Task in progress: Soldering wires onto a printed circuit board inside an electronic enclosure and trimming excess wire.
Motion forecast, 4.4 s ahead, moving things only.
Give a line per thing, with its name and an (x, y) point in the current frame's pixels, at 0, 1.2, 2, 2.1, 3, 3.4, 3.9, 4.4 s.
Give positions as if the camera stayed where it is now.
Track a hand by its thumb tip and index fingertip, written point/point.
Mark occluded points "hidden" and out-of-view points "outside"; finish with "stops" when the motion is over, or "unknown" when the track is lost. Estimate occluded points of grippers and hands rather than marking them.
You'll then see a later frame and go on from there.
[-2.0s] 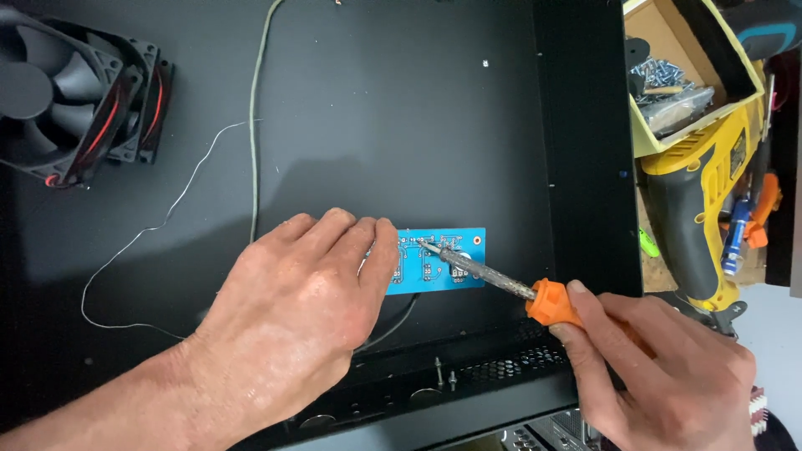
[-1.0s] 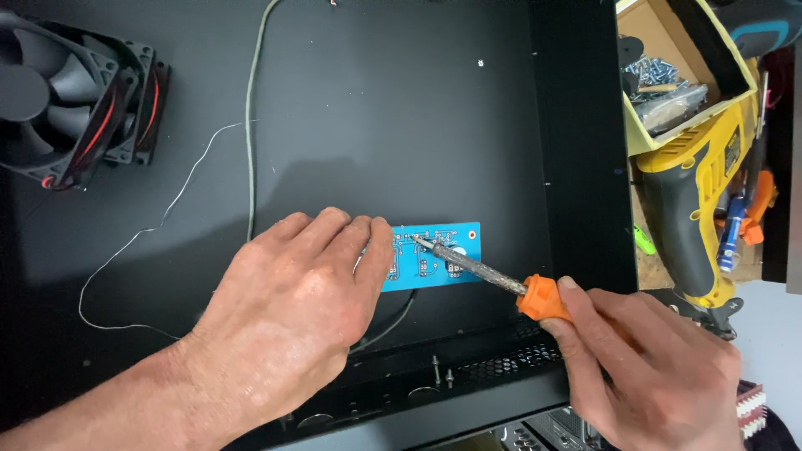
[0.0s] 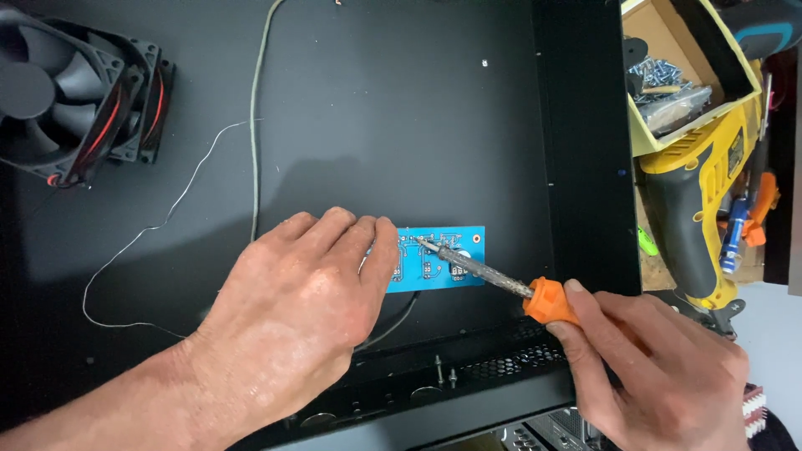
orange-handled soldering iron: (545, 301) (626, 248) (609, 258) (612, 259) (591, 262) (583, 259) (567, 281) (551, 279)
gray cable: (256, 225) (256, 225) (261, 234) (255, 232) (243, 217) (244, 208) (238, 206) (234, 209)
left hand: (318, 277)/(373, 231) (320, 274)/(371, 234) (374, 356)/(373, 348) (366, 350)/(375, 354) (321, 328)/(395, 280) (363, 298)/(394, 272) (358, 302)/(390, 269) (351, 303)/(388, 267)
right hand: (558, 331)/(570, 294) (637, 282)/(666, 251) (610, 290)/(643, 256) (613, 288)/(649, 258) (599, 297)/(627, 260) (595, 311)/(604, 276) (589, 328)/(591, 271) (579, 338)/(570, 283)

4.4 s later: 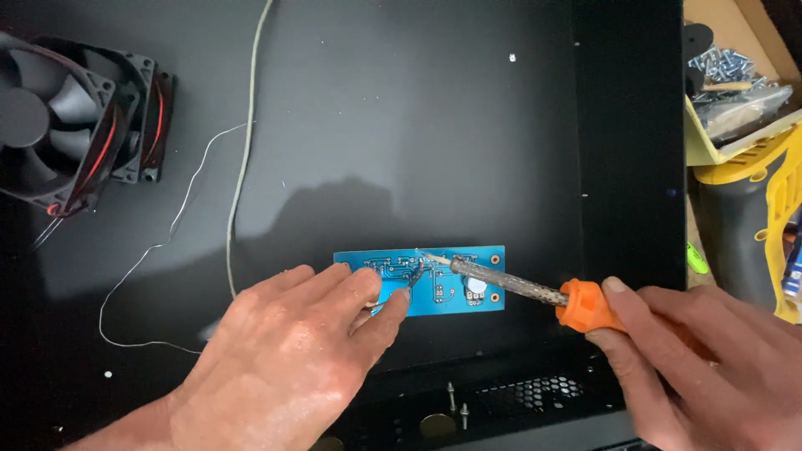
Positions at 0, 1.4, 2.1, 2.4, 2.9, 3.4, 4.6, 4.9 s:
left hand: (355, 329)/(395, 292) (354, 324)/(392, 290) (352, 329)/(393, 290) (359, 327)/(393, 290) (357, 320)/(392, 290) (359, 316)/(396, 287) (359, 308)/(395, 286) (355, 308)/(396, 287)
right hand: (608, 371)/(600, 313) (611, 363)/(590, 324) (612, 360)/(590, 326) (611, 360)/(587, 324) (609, 358)/(592, 325) stops

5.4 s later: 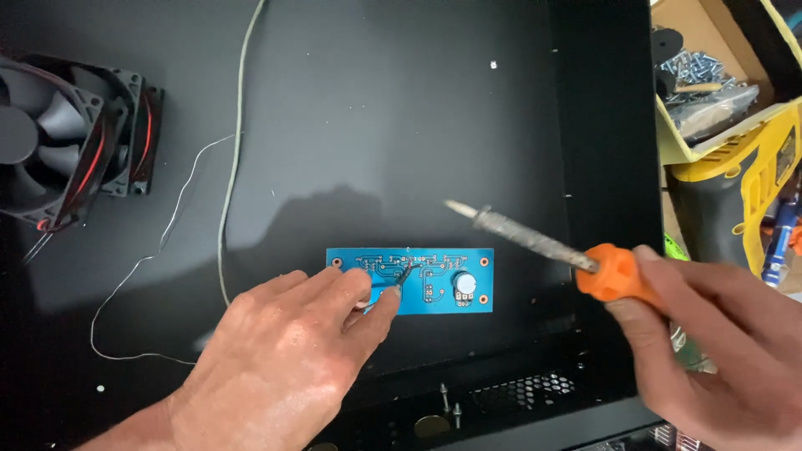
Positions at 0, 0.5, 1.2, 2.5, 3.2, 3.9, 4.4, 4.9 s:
orange-handled soldering iron: (604, 271) (605, 267) (595, 269) (594, 265) (629, 263) (626, 266) (583, 281) (578, 287)
gray cable: (222, 234) (220, 235) (221, 234) (227, 228) (214, 249) stops
thin silver solder wire: (159, 251) (159, 251) (159, 251) (159, 251) (100, 375) (130, 321) (152, 282) (152, 280)
left hand: (348, 316)/(385, 291) (339, 317)/(385, 291) (336, 320)/(385, 292) (339, 321)/(372, 293) (178, 156)/(154, 148) (232, 237)/(265, 230) (353, 274)/(368, 292) (328, 263)/(364, 281)
right hand: (628, 314)/(612, 304) (614, 301)/(640, 271) (608, 300)/(628, 271) (609, 290)/(627, 257) (636, 286)/(672, 263) (660, 315)/(665, 256) (617, 339)/(609, 272) (608, 339)/(604, 273)

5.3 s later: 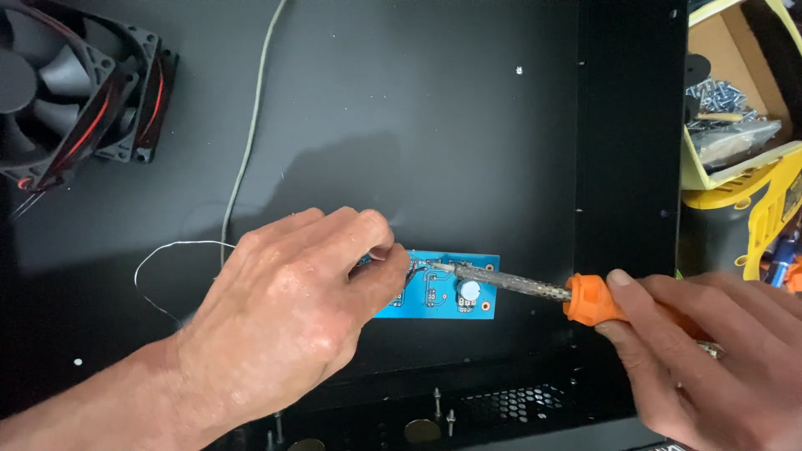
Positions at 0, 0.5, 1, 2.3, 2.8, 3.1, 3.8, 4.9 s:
orange-handled soldering iron: (585, 299) (581, 296) (580, 295) (580, 296) (580, 297) (585, 298) (579, 296) (613, 218)
thin silver solder wire: (157, 249) (159, 251) (162, 249) (173, 250) (176, 249) (176, 248) (181, 250) (196, 178)
left hand: (341, 259)/(375, 279) (338, 260)/(373, 282) (350, 257)/(378, 279) (343, 256)/(378, 278) (350, 257)/(382, 275) (340, 259)/(379, 278) (344, 257)/(379, 277) (352, 311)/(382, 314)
right hand: (611, 359)/(611, 291) (606, 349)/(606, 286) (606, 351)/(607, 291) (605, 351)/(610, 296) (608, 349)/(611, 293) (615, 354)/(619, 294) (607, 344)/(612, 290) (618, 268)/(605, 255)

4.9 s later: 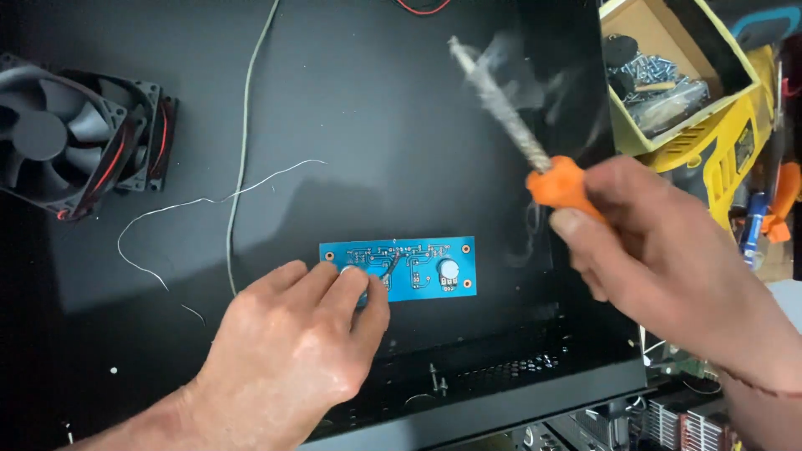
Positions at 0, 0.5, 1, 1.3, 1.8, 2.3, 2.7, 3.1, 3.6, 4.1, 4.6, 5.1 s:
orange-handled soldering iron: (555, 183) (480, 206) (479, 207) (478, 209) (536, 230) (553, 276) (554, 277) (553, 275) (553, 276) (552, 276) (556, 273) (549, 275)
left hand: (336, 290)/(364, 291) (336, 290)/(358, 297) (345, 298)/(361, 301) (347, 312)/(367, 310) (344, 329)/(382, 293) (341, 331)/(375, 307) (336, 331)/(369, 326) (339, 327)/(368, 325) (347, 320)/(371, 322) (339, 311)/(364, 326) stops
right hand: (564, 226)/(556, 217) (496, 225)/(471, 232) (495, 225)/(474, 234) (495, 226)/(476, 237) (564, 266)/(552, 217) (585, 323)/(570, 263) (590, 334)/(563, 281) (581, 324)/(565, 270) (583, 321)/(570, 264) (582, 325)/(571, 270) (587, 322)/(575, 262) (580, 318)/(571, 259)

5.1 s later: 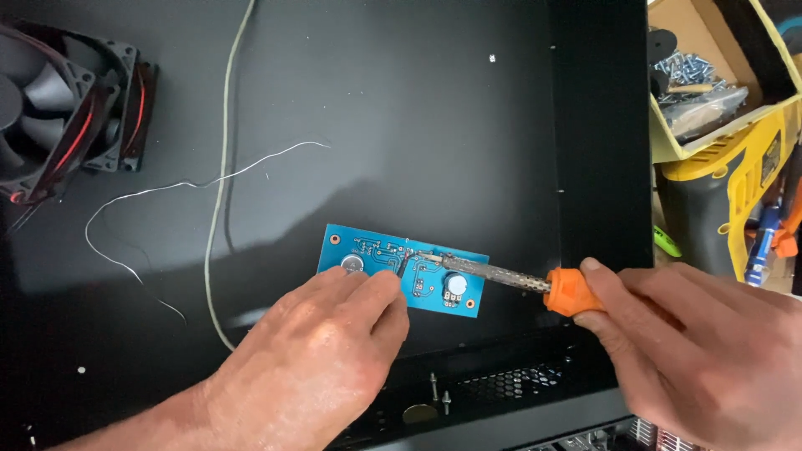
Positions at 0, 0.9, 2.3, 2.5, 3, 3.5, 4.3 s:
orange-handled soldering iron: (564, 291) (565, 292) (614, 274) (635, 272) (572, 291) (567, 293) (558, 298)
gray cable: (212, 231) (211, 230) (217, 226) (220, 225) (236, 213) (255, 199) (241, 208)
left hand: (339, 320)/(365, 339) (350, 326)/(366, 343) (346, 333)/(368, 343) (344, 336)/(370, 340) (376, 313)/(388, 320) (395, 311)/(377, 331) (390, 309)/(395, 311)
right hand: (594, 339)/(590, 276) (593, 338)/(591, 275) (639, 322)/(647, 266) (655, 326)/(651, 301) (601, 348)/(608, 283) (586, 334)/(597, 267) (580, 335)/(587, 274)

